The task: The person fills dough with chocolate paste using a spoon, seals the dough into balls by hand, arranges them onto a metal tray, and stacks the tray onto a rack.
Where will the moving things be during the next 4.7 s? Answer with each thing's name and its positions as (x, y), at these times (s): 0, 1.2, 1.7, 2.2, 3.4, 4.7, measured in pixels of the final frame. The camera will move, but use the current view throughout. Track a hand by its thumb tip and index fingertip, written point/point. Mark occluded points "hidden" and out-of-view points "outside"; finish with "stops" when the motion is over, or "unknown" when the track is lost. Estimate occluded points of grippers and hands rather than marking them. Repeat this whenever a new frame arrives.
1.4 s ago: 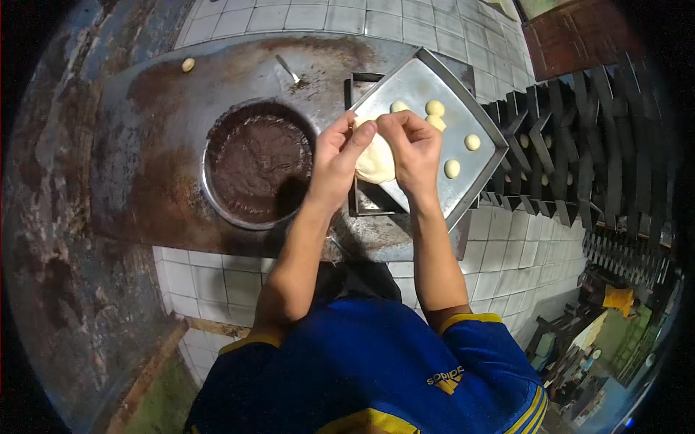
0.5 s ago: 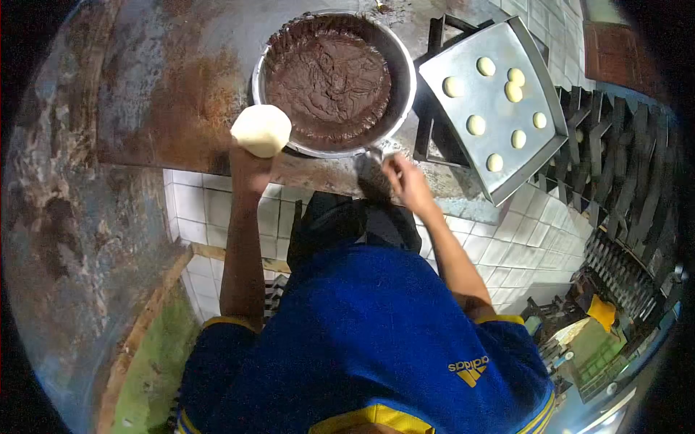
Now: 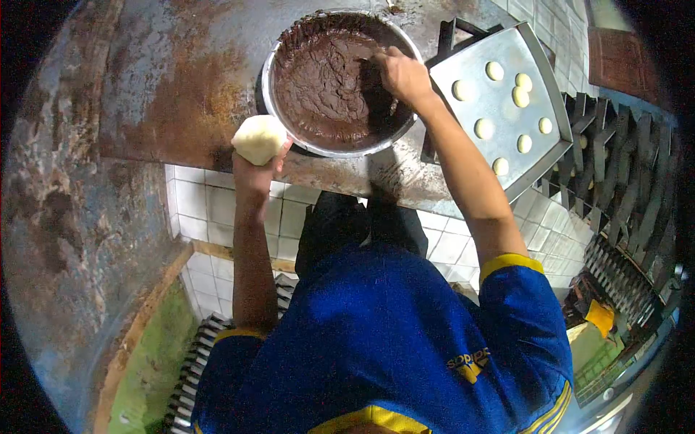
pale dough ball: (260, 139) (305, 129) (312, 127) (340, 127) (414, 167) (507, 151)
metal spoon: (372, 60) (333, 123) (356, 133) (373, 137) (408, 189) (408, 189)
left hand: (288, 145)/(274, 130) (334, 139)/(324, 120) (332, 139)/(328, 116) (365, 141)/(354, 116) (416, 186)/(421, 154) (516, 158)/(501, 103)
right hand: (388, 66)/(380, 58) (376, 158)/(350, 135) (396, 178)/(382, 152) (404, 165)/(391, 155) (429, 167)/(423, 152) (515, 154)/(495, 122)

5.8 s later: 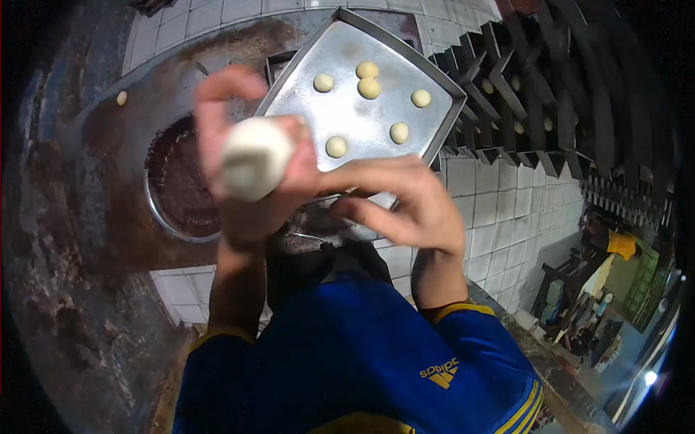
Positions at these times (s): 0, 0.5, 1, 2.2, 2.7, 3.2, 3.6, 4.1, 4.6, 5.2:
pale dough ball: (256, 158) (367, 77) (341, 51) stops
pale dough ball: (367, 71) (367, 71) (367, 71) hidden (365, 102) (212, 188) (209, 237) (180, 239) (163, 256) (164, 242)
metal spoon: (307, 235) (307, 235) (307, 235) (307, 235) (307, 235) (307, 235) (294, 235) (276, 235) (202, 148) (191, 201)
left hand: (308, 168)/(242, 101) (383, 81)/(367, 48) (325, 82)/(299, 40) (383, 117)/(387, 91) (342, 75)/(360, 89) (160, 174)/(187, 166) (225, 251)/(203, 212) (178, 245)/(173, 231) (164, 256)/(161, 248) (170, 248)/(160, 239)
right hand: (346, 215)/(325, 189) (364, 90)/(364, 58) (342, 59)/(337, 39) (380, 78)/(368, 70) (360, 118)/(363, 102) (174, 154)/(181, 164) (160, 231)/(168, 216) (275, 248)/(273, 239) (209, 152)/(197, 146) (190, 206)/(191, 203)

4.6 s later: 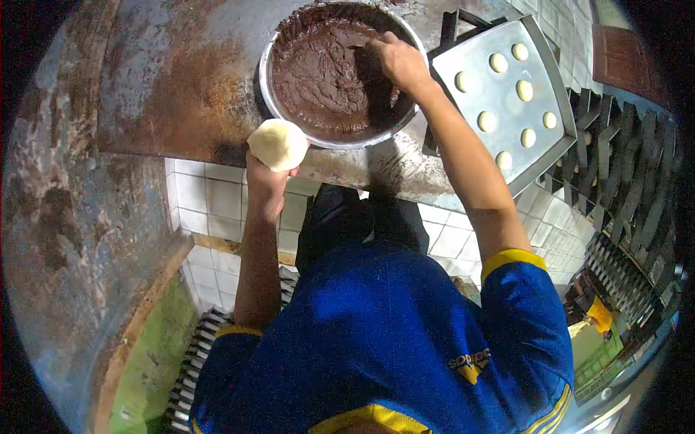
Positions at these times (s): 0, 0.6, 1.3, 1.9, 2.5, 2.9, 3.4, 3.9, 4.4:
pale dough ball: (278, 144) (289, 126) (305, 108) (381, 134) (401, 138) (416, 119) (447, 95) (542, 143) (548, 128)
metal spoon: (369, 46) (354, 94) (346, 117) (397, 167) (417, 189) stops
left hand: (293, 144)/(289, 131) (310, 137)/(295, 120) (324, 126)/(319, 106) (398, 170)/(401, 146) (421, 143)/(431, 138) (448, 148)/(446, 123) (521, 141)/(510, 91) (628, 219)/(643, 155) (576, 148)/(579, 117)
right hand: (389, 55)/(373, 41) (370, 98)/(363, 96) (393, 154)/(372, 131) (415, 195)/(434, 137) (412, 188)/(442, 114) (460, 170)/(471, 125) (507, 149)/(488, 110) (589, 214)/(588, 180) (589, 153)/(596, 132)

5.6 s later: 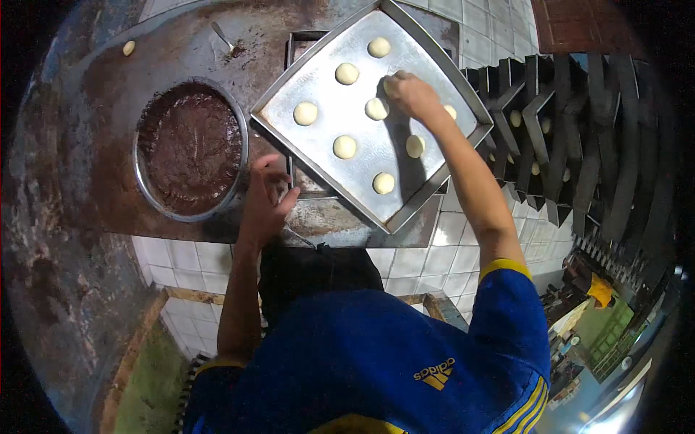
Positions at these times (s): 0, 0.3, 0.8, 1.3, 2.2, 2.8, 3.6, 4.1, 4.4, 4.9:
pale dough ball: (391, 87) (391, 99) (243, 180) (205, 239) (142, 227) (142, 220) (161, 208) (186, 230) (177, 260) (178, 252)
metal spoon: (299, 235) (299, 235) (299, 235) (264, 198) (197, 117) (210, 161) (206, 214) (273, 228) (300, 234) (300, 234)
left hand: (296, 191)/(276, 159) (291, 155)/(292, 136) (174, 171)/(230, 166) (204, 245)/(202, 212) (147, 239)/(143, 224) (151, 231)/(140, 217) (162, 221)/(160, 206) (187, 252)/(187, 232) (175, 289)/(178, 253) (162, 254)/(177, 230)
right hand: (392, 90)/(386, 74) (390, 107)/(387, 96) (215, 173)/(222, 174) (151, 245)/(170, 225) (200, 125)/(192, 118) (211, 171)/(208, 160) (195, 249)/(184, 237) (183, 281)/(179, 235) (168, 275)/(165, 251) (157, 284)/(156, 255)

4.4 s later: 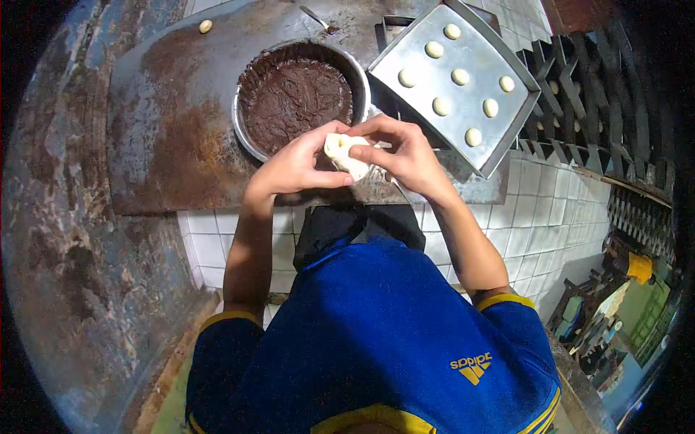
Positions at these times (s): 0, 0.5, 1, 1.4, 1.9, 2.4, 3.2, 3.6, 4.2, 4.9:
pale dough ball: (459, 76) (459, 76) (459, 76) (459, 76) (459, 76) (459, 76) (459, 76) (472, 63) hidden hidden
pale dough ball: (347, 155) (366, 135) (422, 86) (518, 79) (522, 60) (484, 56) (486, 58) (492, 53) hidden hidden
square metal baking tray: (454, 87) (454, 87) (454, 87) (454, 87) (454, 87) (454, 87) (456, 83) (467, 70) hidden hidden
left hand: (353, 177)/(358, 143) (354, 130)/(365, 116) (460, 85)/(455, 66) (546, 93)/(535, 50) (528, 72)/(524, 47) (475, 71)/(458, 35) (435, 118)/(426, 116) (461, 101)/(451, 94) unknown
right hand: (355, 155)/(349, 134) (357, 151)/(359, 121) (422, 102)/(424, 75) (516, 95)/(499, 71) (533, 68)/(532, 50) (484, 60)/(485, 48) (497, 41)/(486, 37) (581, 181)/(568, 161) (501, 279)/(488, 270) (510, 316)/(504, 305)

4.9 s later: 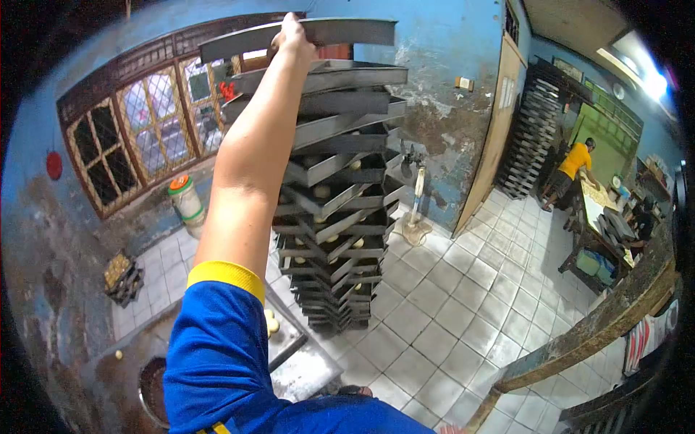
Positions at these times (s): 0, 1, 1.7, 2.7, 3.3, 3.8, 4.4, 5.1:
pale dough ball: hidden (237, 346) (198, 366) (126, 381) (151, 416) (128, 419) (128, 417) (141, 408)
metal spoon: (255, 418) (255, 418) (255, 418) (255, 418) (239, 418) (178, 401) (176, 412) (169, 407)
left hand: (293, 13)/(285, 32) (296, 327)/(303, 313) (197, 365)/(205, 366) (140, 378)/(146, 378) (168, 422)/(163, 416) (144, 423)/(143, 421) (145, 422)/(144, 421) (159, 412)/(156, 408)
right hand: (463, 416)/(453, 413) (291, 323)/(290, 316) (214, 369)/(217, 367) (142, 369)/(147, 378) (235, 417)/(232, 410) (173, 398)/(175, 399) (168, 405)/(170, 407) (174, 411)/(162, 406)

